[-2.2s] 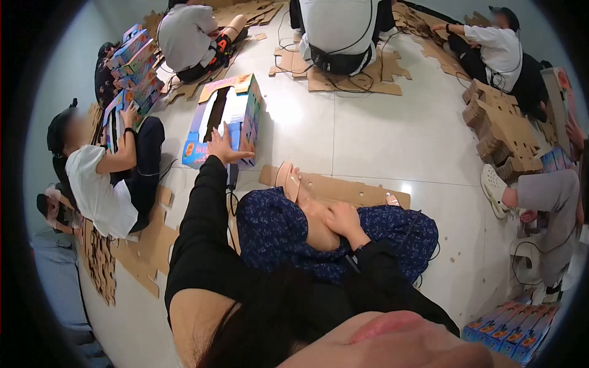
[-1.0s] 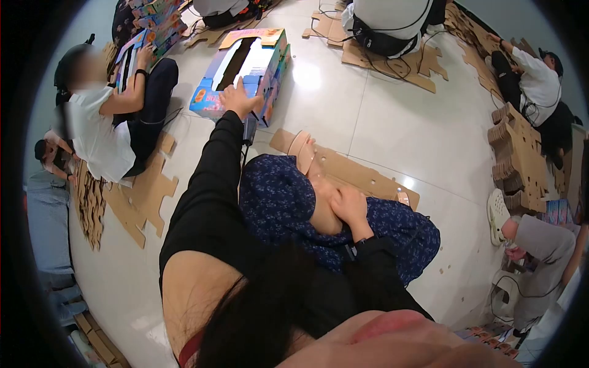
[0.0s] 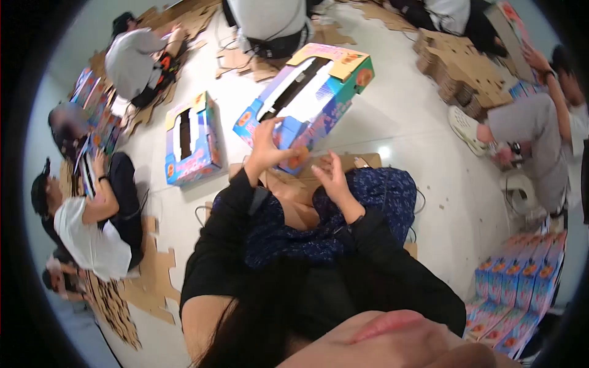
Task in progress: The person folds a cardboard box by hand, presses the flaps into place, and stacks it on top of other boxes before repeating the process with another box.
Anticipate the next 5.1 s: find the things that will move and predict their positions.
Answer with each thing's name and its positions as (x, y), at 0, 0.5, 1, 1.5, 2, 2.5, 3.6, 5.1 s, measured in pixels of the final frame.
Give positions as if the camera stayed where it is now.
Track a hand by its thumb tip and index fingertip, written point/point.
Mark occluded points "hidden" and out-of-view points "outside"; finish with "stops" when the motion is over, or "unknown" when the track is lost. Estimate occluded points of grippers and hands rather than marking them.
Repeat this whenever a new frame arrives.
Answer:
colorful printed cardboard fruit box: (306, 103) (309, 115) (250, 118) (262, 118) (281, 110) (343, 102) (330, 94) (330, 94)
colorful printed cardboard fruit box: (191, 140) (191, 140) (191, 140) (191, 140) (191, 140) (191, 140) (147, 159) (191, 118)
left hand: (296, 152)/(283, 119) (309, 163)/(294, 140) (300, 135)/(291, 128) (272, 126)/(277, 123) (272, 127)/(275, 126) (276, 129)/(278, 128) (178, 154)/(205, 146) (195, 135)/(225, 113)
right hand: (314, 170)/(329, 150) (314, 182)/(340, 154) (314, 153)/(346, 137) (302, 172)/(305, 140) (310, 161)/(313, 129) (355, 139)/(365, 116) (210, 181)/(191, 167) (243, 127)/(242, 122)

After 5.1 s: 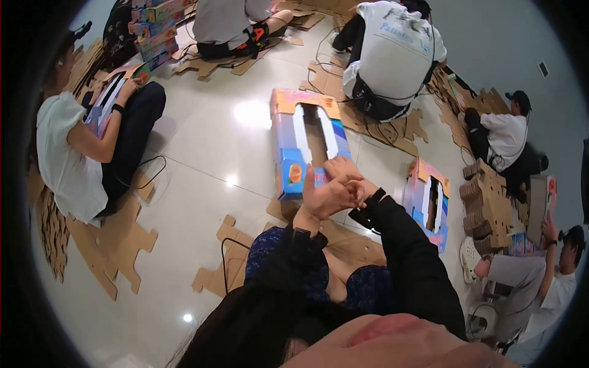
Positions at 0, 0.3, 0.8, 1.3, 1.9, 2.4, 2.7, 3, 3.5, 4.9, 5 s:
colorful printed cardboard fruit box: (428, 202) (428, 202) (428, 202) (428, 202) (428, 202) (428, 202) (428, 202) (428, 202) (437, 208) (409, 198) (408, 199)
colorful printed cardboard fruit box: (310, 143) (367, 151) (447, 204) (447, 210) (449, 209) (400, 184) (392, 190) (387, 193) (394, 198) (399, 215) (399, 215)
left hand: (304, 166)/(362, 177) (299, 164)/(356, 172) (330, 165)/(368, 174) (332, 162)/(355, 167) (318, 160)/(342, 162) (320, 156)/(321, 156) (328, 160)/(326, 163) (327, 170)/(317, 168) (333, 200)/(317, 176) (329, 169)/(306, 160) (332, 169)/(310, 159)
right hand: (328, 176)/(328, 169) (387, 208)/(388, 184) (453, 246)/(458, 228) (448, 243)/(453, 248) (449, 236)/(442, 235) (436, 231)/(433, 226) (418, 218)/(415, 214) (401, 219)/(407, 206) (404, 233)/(428, 220) (414, 220)/(421, 214) (417, 217)/(429, 207)

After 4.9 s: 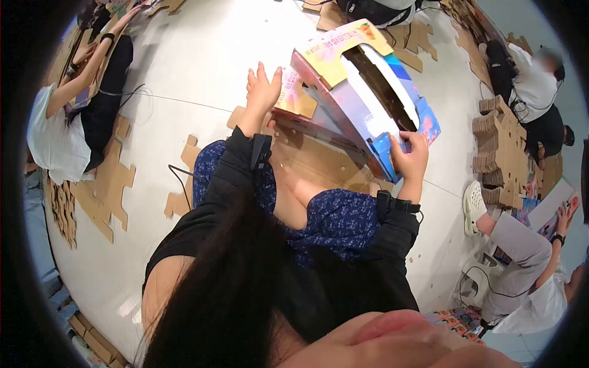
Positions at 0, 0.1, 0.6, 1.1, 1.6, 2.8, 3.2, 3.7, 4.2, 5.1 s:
colorful printed cardboard fruit box: (366, 99) (364, 101) (369, 95) (352, 85) (352, 83) (350, 70) (340, 82) (355, 73) (352, 83) (333, 76)
left hand: (281, 71)/(258, 65) (284, 71)/(262, 63) (297, 72)/(291, 70) (276, 68)/(269, 85) (280, 68)/(283, 79) (261, 62)/(262, 60) (267, 68)/(258, 67) (271, 57)/(278, 52) (272, 59)/(278, 68) (261, 60)/(257, 65)
right hand: (394, 139)/(405, 132) (400, 136)/(419, 127) (409, 136)/(433, 139) (407, 129)/(417, 134) (414, 127)/(406, 129) (418, 128)/(416, 127) (416, 127)/(411, 127) (427, 130)/(422, 121) (414, 128)/(408, 128) (402, 127)/(400, 119)

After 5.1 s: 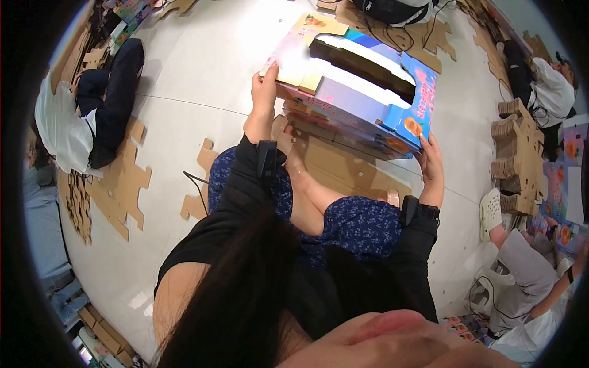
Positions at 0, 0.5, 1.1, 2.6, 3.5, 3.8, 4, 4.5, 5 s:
colorful printed cardboard fruit box: (352, 81) (355, 82) (360, 77) (362, 87) (367, 89) (372, 92) stops
left hand: (276, 65)/(272, 68) (273, 66)/(279, 69) (280, 65)/(289, 68) (239, 66)/(254, 65) (283, 66)/(290, 71) (286, 67)/(292, 74) (295, 68)/(307, 74) (302, 71)/(312, 76) (300, 70)/(303, 70)
right hand: (423, 136)/(420, 126) (420, 131)/(413, 130) (421, 132)/(419, 127) (459, 142)/(445, 132) (441, 135)/(429, 129) (452, 142)/(435, 137) (448, 141)/(430, 135) (444, 139)/(432, 134) (446, 140)/(435, 136)

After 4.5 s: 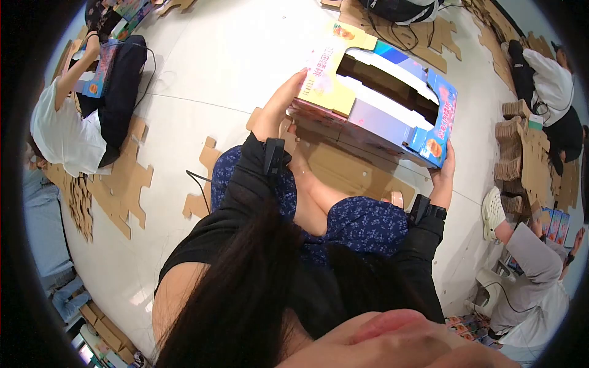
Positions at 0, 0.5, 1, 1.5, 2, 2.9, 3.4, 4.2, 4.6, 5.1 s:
colorful printed cardboard fruit box: (379, 92) (382, 93) (384, 95) (370, 82) (342, 88) (376, 89) (380, 90) (381, 89) (378, 87) (373, 85)
left hand: (307, 69)/(316, 75) (305, 69)/(308, 69) (294, 66)/(304, 67) (259, 57)/(282, 54) (240, 71)/(250, 68) (289, 61)/(293, 70) (305, 67)/(306, 67) (302, 65)/(305, 68) (299, 68)/(304, 70) (292, 66)/(292, 67)
right hand: (449, 140)/(436, 135) (451, 142)/(440, 137) (468, 149)/(450, 137) (442, 151)/(440, 129) (403, 143)/(415, 125) (439, 137)/(440, 131) (438, 136)/(441, 135) (438, 135)/(444, 136) (435, 134)/(440, 129) (429, 133)/(435, 128)

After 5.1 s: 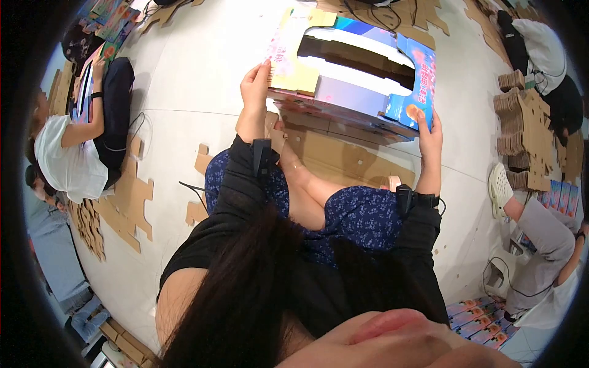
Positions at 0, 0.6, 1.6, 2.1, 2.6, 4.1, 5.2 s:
colorful printed cardboard fruit box: (353, 70) (343, 69) (295, 58) (294, 58) (254, 55) (206, 62) (177, 81)
colorful printed cardboard fruit box: (342, 120) (342, 120) (342, 120) (342, 120) (342, 120) (342, 120) (330, 82)
left hand: (267, 63)/(269, 63) (257, 58)/(247, 53) (345, 127)/(339, 77) (343, 125)/(336, 77) (318, 95)/(294, 56) (254, 67)/(239, 64) (274, 84)/(249, 77)
right hand: (420, 112)/(427, 107) (420, 113)/(429, 110) (372, 135)/(376, 109) (370, 143)/(370, 116) (368, 143)/(369, 115) unknown

